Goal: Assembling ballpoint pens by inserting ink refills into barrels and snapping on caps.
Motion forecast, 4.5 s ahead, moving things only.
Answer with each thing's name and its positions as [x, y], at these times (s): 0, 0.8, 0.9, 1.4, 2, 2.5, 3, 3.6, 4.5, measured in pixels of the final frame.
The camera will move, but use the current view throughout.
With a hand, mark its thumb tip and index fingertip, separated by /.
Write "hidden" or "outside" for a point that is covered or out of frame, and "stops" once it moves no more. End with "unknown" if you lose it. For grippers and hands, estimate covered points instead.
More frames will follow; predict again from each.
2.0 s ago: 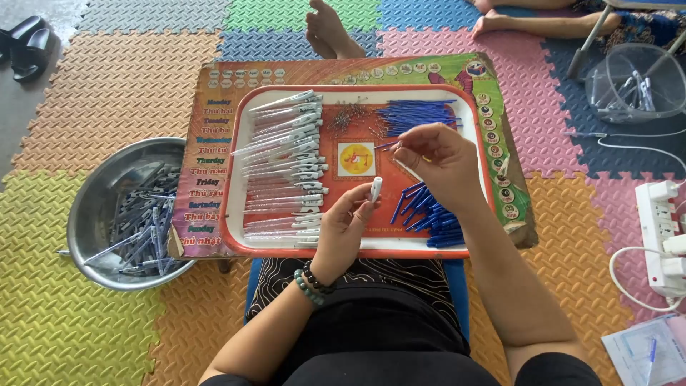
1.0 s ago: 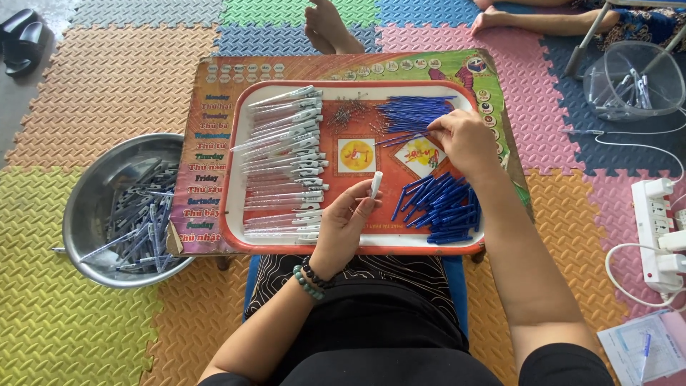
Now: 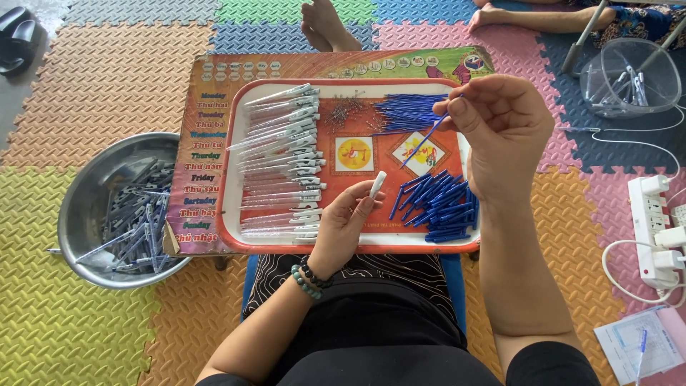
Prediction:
clear pen barrel with white top: [375, 189] [376, 188] [376, 188] [375, 188] [377, 189] [377, 188] [374, 186] [372, 185] [364, 178]
blue pen plunger: hidden hidden hidden [410, 168] [407, 153] [390, 154] [383, 162] [379, 168] [365, 148]
left hand: [371, 197]/[377, 179] [372, 198]/[379, 181] [370, 197]/[377, 180] [370, 197]/[377, 180] [372, 198]/[379, 181] [372, 199]/[378, 180] [369, 197]/[376, 179] [368, 196]/[374, 177] [362, 193]/[358, 163]
right hand: [453, 99]/[474, 84] [407, 154]/[406, 152] [412, 171]/[412, 167] [410, 171]/[413, 165] [400, 156]/[400, 133] [391, 151]/[384, 127] [390, 148]/[384, 144] [381, 158]/[377, 161] [423, 106]/[425, 102]

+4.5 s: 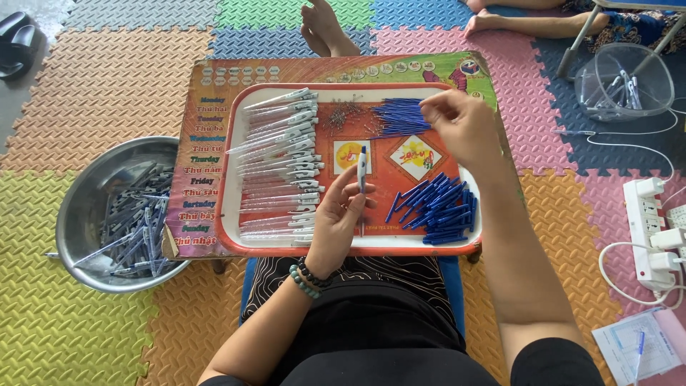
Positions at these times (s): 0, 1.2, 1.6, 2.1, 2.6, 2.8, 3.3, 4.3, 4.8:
clear pen barrel with white top: hidden [291, 230] [298, 230] [319, 193] [374, 198] [374, 199] [370, 197] [374, 194] [378, 197]
thin blue ink refill: hidden hidden hidden hidden hidden hidden hidden [411, 135] [416, 152]
small metal spring: hidden [368, 124] [375, 114] [381, 109] [376, 170] [375, 176] hidden hidden hidden
left hand: [361, 195]/[356, 166] [289, 235]/[292, 225] [296, 235]/[299, 228] [319, 197]/[324, 181] [375, 212]/[375, 187] [375, 212]/[376, 188] [372, 211]/[372, 188] [374, 212]/[371, 185] [379, 214]/[378, 188]
right hand: [420, 109]/[422, 106] [372, 131]/[368, 125] [378, 120]/[374, 116] [383, 111]/[386, 105] [379, 171]/[379, 164] [381, 179]/[378, 172] [414, 151]/[415, 145] [431, 126]/[429, 124] [437, 133]/[424, 137]

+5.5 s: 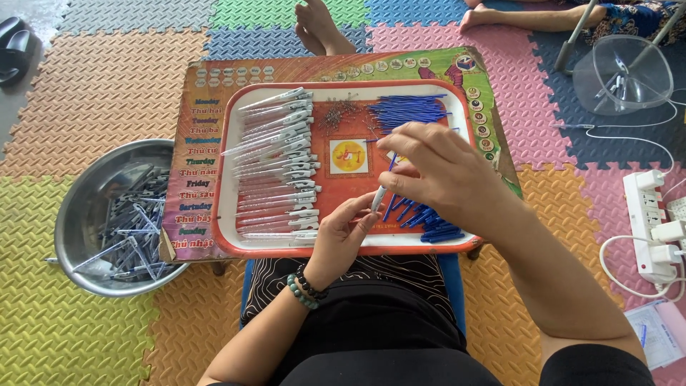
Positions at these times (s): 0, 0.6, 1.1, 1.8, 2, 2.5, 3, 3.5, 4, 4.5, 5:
clear pen barrel with white top: [376, 202] [372, 194] [378, 200] [378, 204] [378, 204] [377, 201] [376, 199] [373, 195] [246, 165] hidden hidden
blue pen plunger: hidden [432, 185] [407, 174] [392, 174] [393, 173] [387, 183] [384, 181] [381, 174] [247, 135] hidden hidden
small metal spring: hidden hidden hidden hidden hidden hidden hidden hidden hidden [370, 133] [379, 160]
left hand: [375, 215]/[379, 190] [371, 212]/[372, 185] [375, 215]/[377, 190] [375, 215]/[380, 192] [374, 215]/[379, 192] [372, 215]/[378, 191] [372, 214]/[376, 192] [371, 213]/[374, 190] [242, 196]/[232, 167] [158, 183]/[147, 159] [297, 240]/[303, 232]
right hand: [385, 166]/[385, 175] [433, 187]/[436, 187] [401, 179]/[401, 164] [393, 170]/[385, 157] [394, 165]/[391, 151] [389, 171]/[394, 167] [389, 175]/[383, 176] [410, 159]/[409, 150] [395, 134]/[393, 134] [369, 134]/[375, 131] [387, 161]/[380, 157]

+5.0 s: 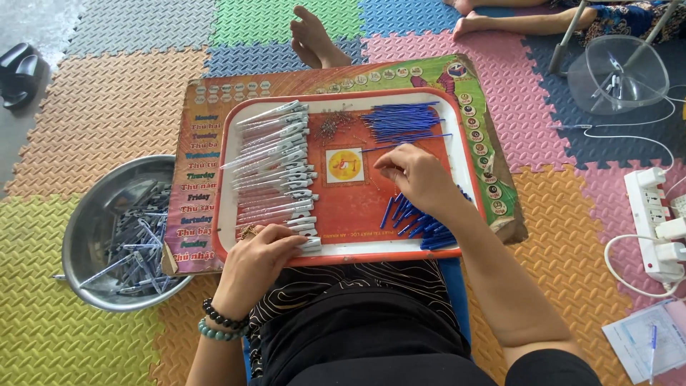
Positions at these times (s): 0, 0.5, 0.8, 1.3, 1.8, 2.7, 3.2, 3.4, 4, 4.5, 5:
clear pen barrel with white top: [292, 243] [320, 208] [364, 215] [362, 211] [361, 211] [358, 209] [359, 208] [359, 208] [360, 209] [365, 212] [361, 207]
thin blue ink refill: hidden hidden hidden hidden [412, 142] [417, 140] [422, 121] [428, 125] [401, 181] [370, 195] hidden
small metal spring: [375, 167] [386, 165] [385, 180] [371, 193] [363, 196] hidden hidden hidden hidden hidden hidden
left hand: [297, 249]/[303, 241] [315, 213]/[327, 196] [365, 219]/[365, 197] [363, 217]/[366, 198] [361, 216]/[366, 197] [358, 216]/[361, 198] [360, 216]/[363, 197] [359, 220]/[363, 200] [360, 219]/[363, 199] [364, 221]/[370, 202] [360, 216]/[364, 195]
right hand: [383, 169]/[376, 165] [388, 171]/[389, 164] [390, 183]/[391, 173] [378, 192]/[380, 182] [368, 198]/[367, 191] [449, 137]/[454, 132] [443, 131]/[452, 126] [463, 122]/[464, 121] [438, 160]/[444, 158] [373, 183]/[375, 177] [413, 190]/[417, 186]

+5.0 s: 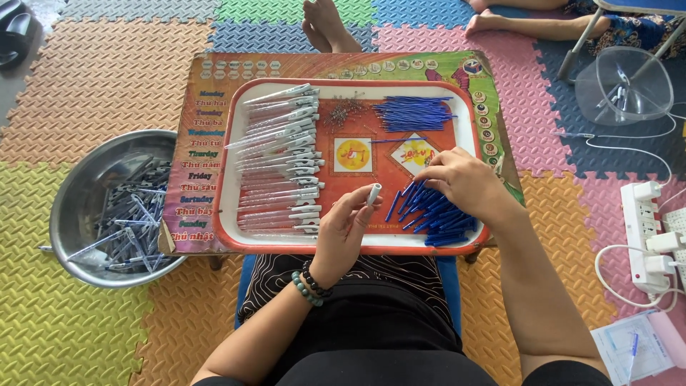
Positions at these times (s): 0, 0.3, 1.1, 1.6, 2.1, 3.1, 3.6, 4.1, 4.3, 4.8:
clear pen barrel with white top: [372, 197] [370, 192] [373, 188] [383, 198] [391, 192] [382, 198] [379, 200] [382, 194] [384, 191] [386, 189]
blue pen plunger: hidden [416, 182] [414, 170] [407, 178] [410, 159] [392, 173] [386, 179] [394, 167] [398, 165] [402, 163]
left hand: [369, 207]/[374, 186] [368, 204]/[372, 183] [368, 205]/[371, 182] [372, 208]/[383, 187] [379, 215]/[388, 188] [377, 213]/[386, 192] [376, 213]/[384, 195] [374, 212]/[383, 190] stops
right hand: [421, 184]/[425, 180] [423, 184]/[425, 182] [424, 173]/[427, 165] [417, 163]/[414, 158] [418, 147]/[418, 136] [393, 164]/[387, 159] [392, 168]/[383, 164] [397, 159]/[394, 155] [404, 157]/[400, 152] [407, 157]/[404, 150]

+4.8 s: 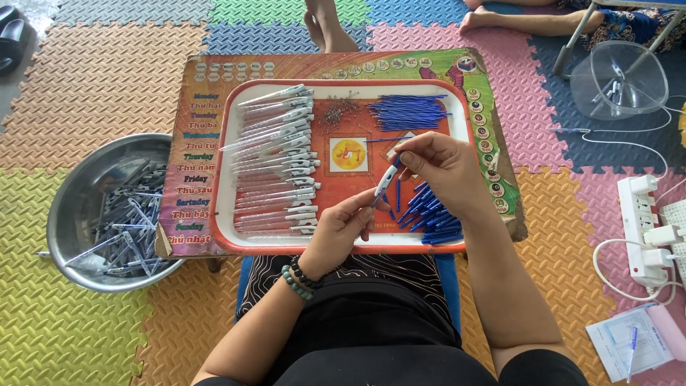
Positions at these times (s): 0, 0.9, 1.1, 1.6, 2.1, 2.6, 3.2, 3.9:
left hand: [369, 209]/[380, 188] [371, 212]/[377, 188] [372, 212]/[378, 188] [371, 211]/[379, 189] [372, 210]/[380, 188] [368, 210]/[372, 179] [372, 211]/[386, 202] [374, 213]/[386, 203]
right hand: [401, 154]/[398, 148] [398, 162]/[392, 165] [397, 161]/[393, 166] [397, 158]/[394, 166] [396, 162]/[401, 176] [410, 150]/[408, 157] [443, 119]/[442, 116] [448, 159]/[453, 154]

